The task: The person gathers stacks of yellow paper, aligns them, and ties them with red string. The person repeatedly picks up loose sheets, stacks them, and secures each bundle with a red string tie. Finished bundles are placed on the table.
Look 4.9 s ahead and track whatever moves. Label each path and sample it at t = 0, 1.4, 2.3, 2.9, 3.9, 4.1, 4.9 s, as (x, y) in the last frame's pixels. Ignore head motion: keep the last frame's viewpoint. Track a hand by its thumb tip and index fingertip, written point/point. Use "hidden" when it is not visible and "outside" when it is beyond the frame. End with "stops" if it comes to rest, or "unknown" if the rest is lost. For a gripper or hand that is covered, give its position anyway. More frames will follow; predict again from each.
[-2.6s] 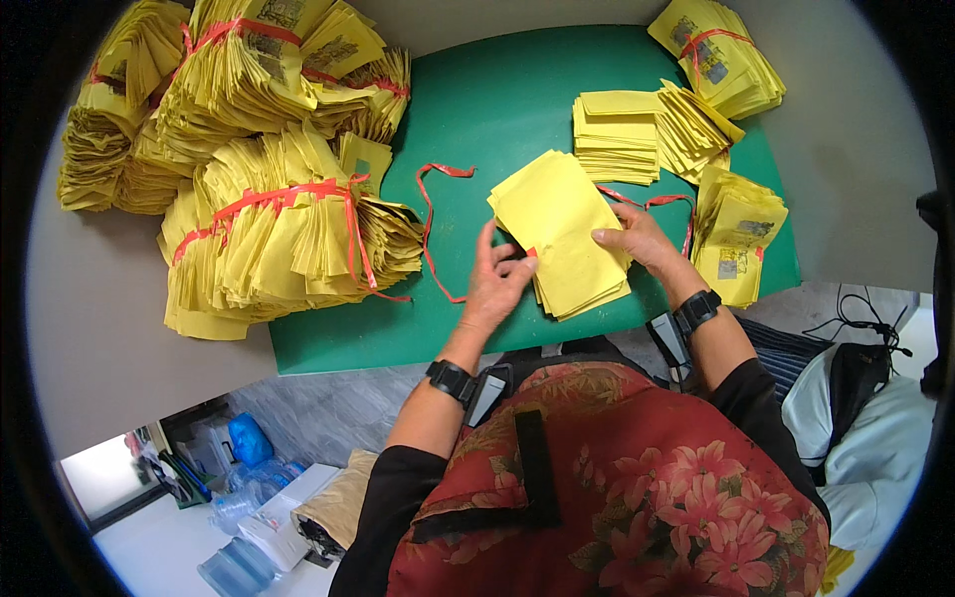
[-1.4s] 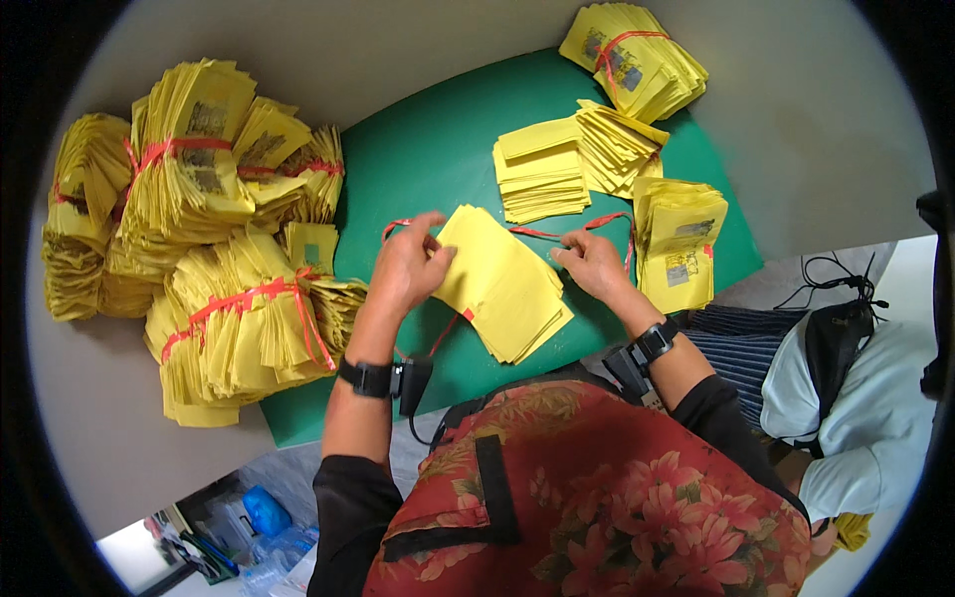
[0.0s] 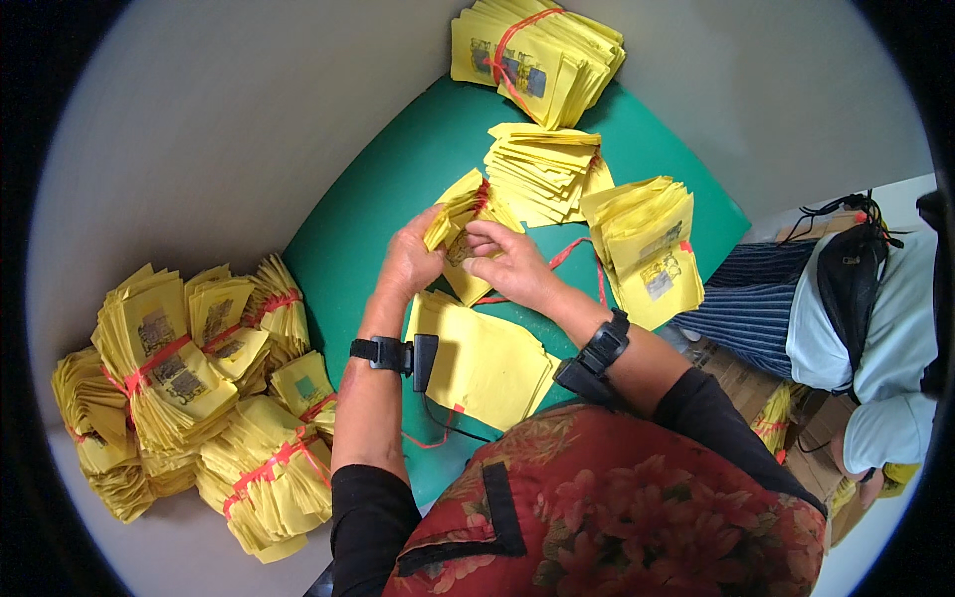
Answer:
yellow paper stack with red band: (470, 231) (461, 298) (462, 311) (469, 320) (481, 325) (476, 321) (455, 316)
left hand: (445, 244)/(444, 206) (423, 274)/(370, 217) (512, 328)/(471, 292) (474, 316)/(469, 310) (442, 343)/(445, 339) (449, 355)/(456, 352) (518, 393)/(517, 382)
right hand: (466, 265)/(466, 233) (498, 295)/(462, 237) (508, 307)/(495, 265) (516, 323)/(495, 298) (516, 311)/(497, 288) (517, 308)/(498, 287) (526, 291)/(497, 288)

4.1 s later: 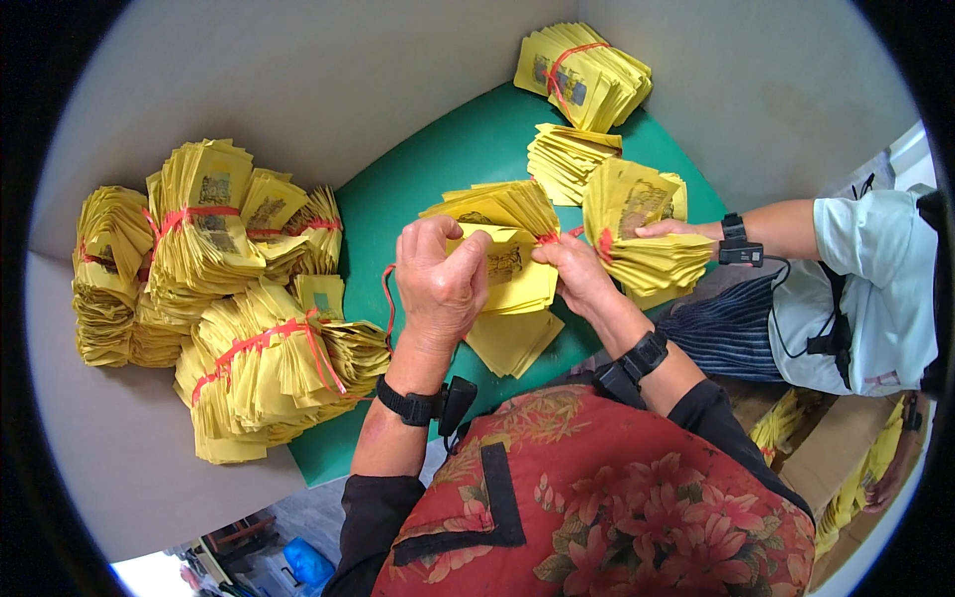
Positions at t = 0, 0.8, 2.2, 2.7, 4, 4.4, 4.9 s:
yellow paper stack with red band: (500, 242) (486, 234) (476, 257) (477, 259) (487, 226) (481, 221) (468, 262)
left hand: (474, 249)/(482, 238) (522, 306)/(524, 295) (484, 294)/(480, 284) (515, 314)/(510, 299) (543, 262)/(504, 218) (469, 236)/(458, 211) (420, 268)/(429, 240)
right hand: (533, 250)/(521, 237) (544, 233)/(521, 229) (519, 267)/(506, 260) (521, 270)/(509, 259) (507, 275)/(520, 229) (505, 276)/(513, 228) (484, 228)/(493, 211)

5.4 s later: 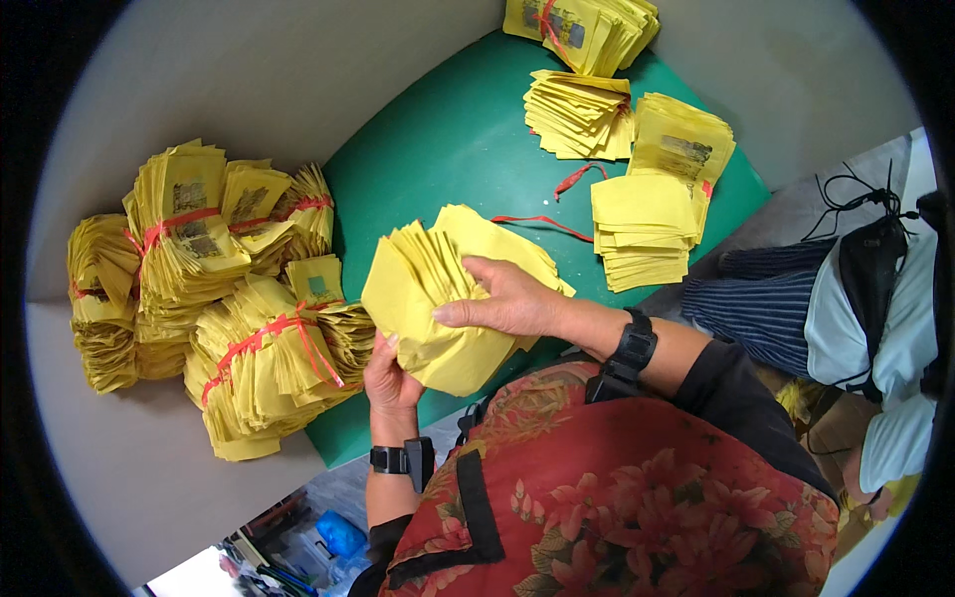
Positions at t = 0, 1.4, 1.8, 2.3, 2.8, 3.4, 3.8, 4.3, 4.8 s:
yellow paper stack with red band: (436, 306) (467, 279) (459, 272) (453, 269) (463, 260) stops
left hand: (394, 336)/(400, 295) (442, 287)/(465, 283) (437, 276)/(437, 287) (447, 263)/(417, 239) (472, 259)/(460, 232) (462, 254)/(441, 223) (501, 254)/(485, 206) (613, 280)/(629, 186) (607, 203)/(620, 177)
right hand: (440, 315)/(440, 283) (477, 249)/(497, 242) (476, 235)/(492, 218) (472, 245)/(483, 229) (482, 253)/(495, 241) (666, 227)/(668, 217) (669, 212)/(685, 218) (665, 202)/(669, 217) (686, 206)/(682, 203)

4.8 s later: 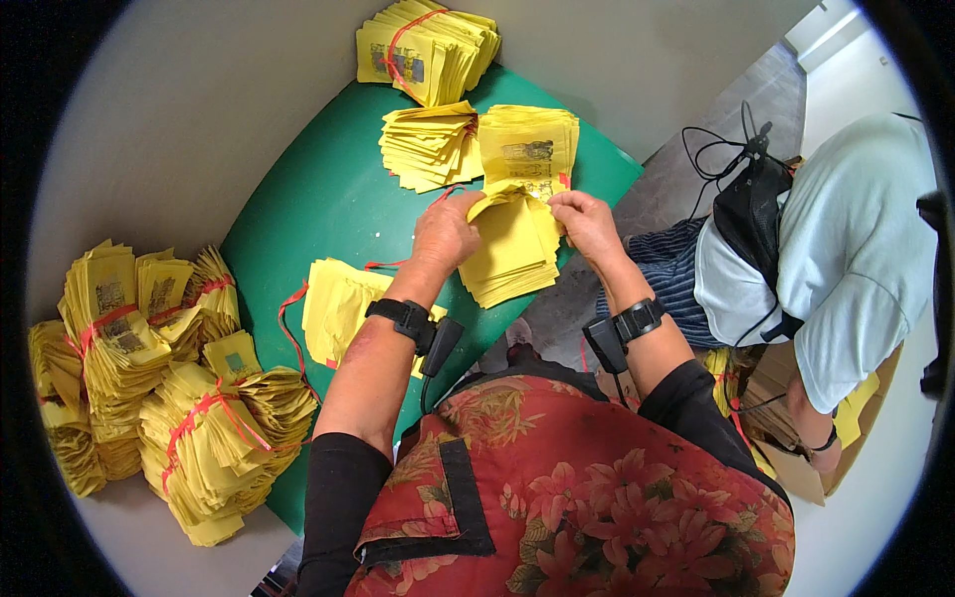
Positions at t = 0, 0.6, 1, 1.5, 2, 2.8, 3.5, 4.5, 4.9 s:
yellow paper stack with red band: (510, 242) (495, 245) (491, 255) (496, 255) (510, 231) (512, 256) (474, 264) (519, 245) (526, 246)
left hand: (471, 224)/(480, 196) (460, 224)/(472, 202) (468, 228)/(479, 214) (427, 227)/(417, 189) (446, 249)/(430, 212) (478, 270)/(446, 210) (449, 267)/(461, 241) (474, 255)/(452, 211) (467, 244)/(479, 241)
right hand: (549, 205)/(546, 203) (523, 229)/(522, 184) (521, 224)/(510, 201) (524, 215)/(512, 202) (528, 210)/(526, 199) (527, 239)/(519, 216) (531, 255)/(500, 240) (527, 247)/(517, 231) (530, 261)/(514, 243)

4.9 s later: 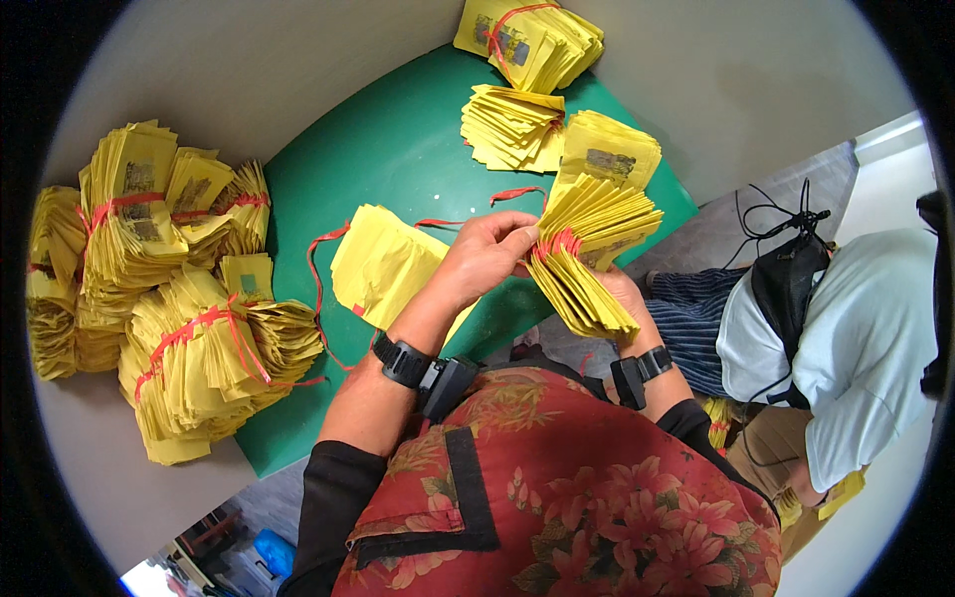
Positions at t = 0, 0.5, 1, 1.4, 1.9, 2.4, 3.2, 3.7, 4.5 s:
yellow paper stack with red band: (589, 249) (590, 270) (585, 272) (568, 267) (562, 278) (560, 293) (510, 278) (380, 272) (388, 272)
left hand: (536, 230)/(545, 231) (541, 231)/(544, 225) (555, 282)/(546, 224) (538, 268)/(534, 220) (534, 268)/(537, 242) (508, 302)/(531, 274) (486, 296)/(471, 256) (371, 292)/(357, 275) (364, 281)/(316, 262)
right hand: (582, 266)/(568, 245) (602, 251)/(572, 238) (602, 246)/(574, 233) (586, 239)/(564, 232) (607, 245)/(576, 245) (597, 273)/(570, 243) (563, 304)/(542, 262) (402, 246)/(392, 227) (396, 247)/(400, 219)

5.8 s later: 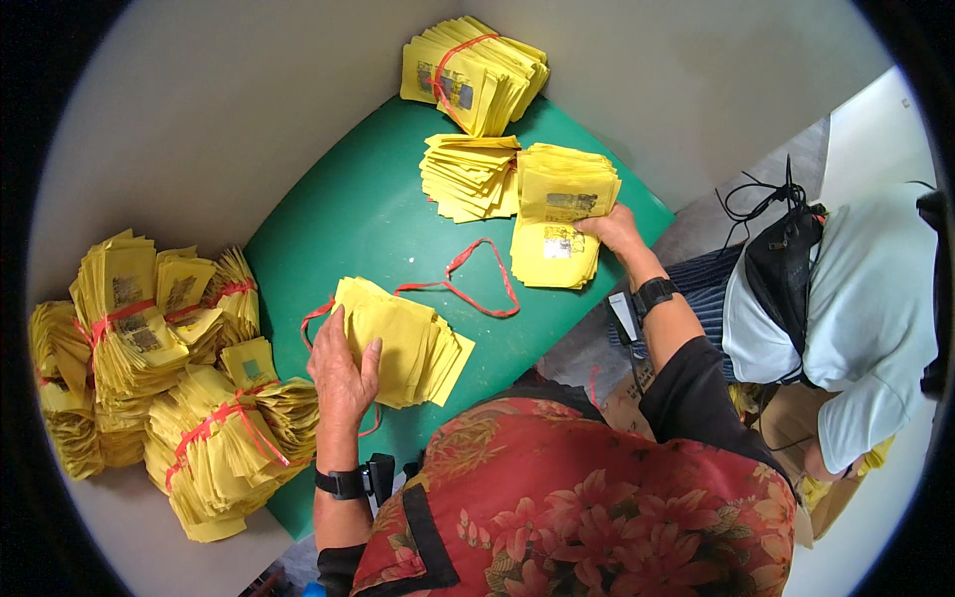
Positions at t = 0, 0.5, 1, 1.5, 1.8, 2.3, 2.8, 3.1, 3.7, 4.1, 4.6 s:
yellow paper stack with red band: (563, 215) (555, 211) (450, 257) (438, 275) (459, 300) (359, 333) (368, 343) (371, 354) (375, 342) stops
left hand: (372, 343)/(336, 307) (468, 317)/(457, 284) (508, 306)/(500, 274) (471, 301)/(467, 275) (465, 341)/(461, 302) (369, 374)/(361, 340) (355, 383)/(337, 389) (363, 352)/(332, 326) (377, 352)/(347, 320) (368, 355)/(335, 319) (368, 357)/(333, 322)
right hand: (576, 224)/(582, 206) (576, 216)/(593, 193) (482, 319)/(496, 242) (472, 350)/(469, 287) (503, 266)/(517, 218) (370, 294)/(370, 260) (357, 311)/(364, 279) (357, 314)/(362, 289) (436, 258)/(441, 248) (521, 181)/(538, 145) (505, 175)/(500, 152)

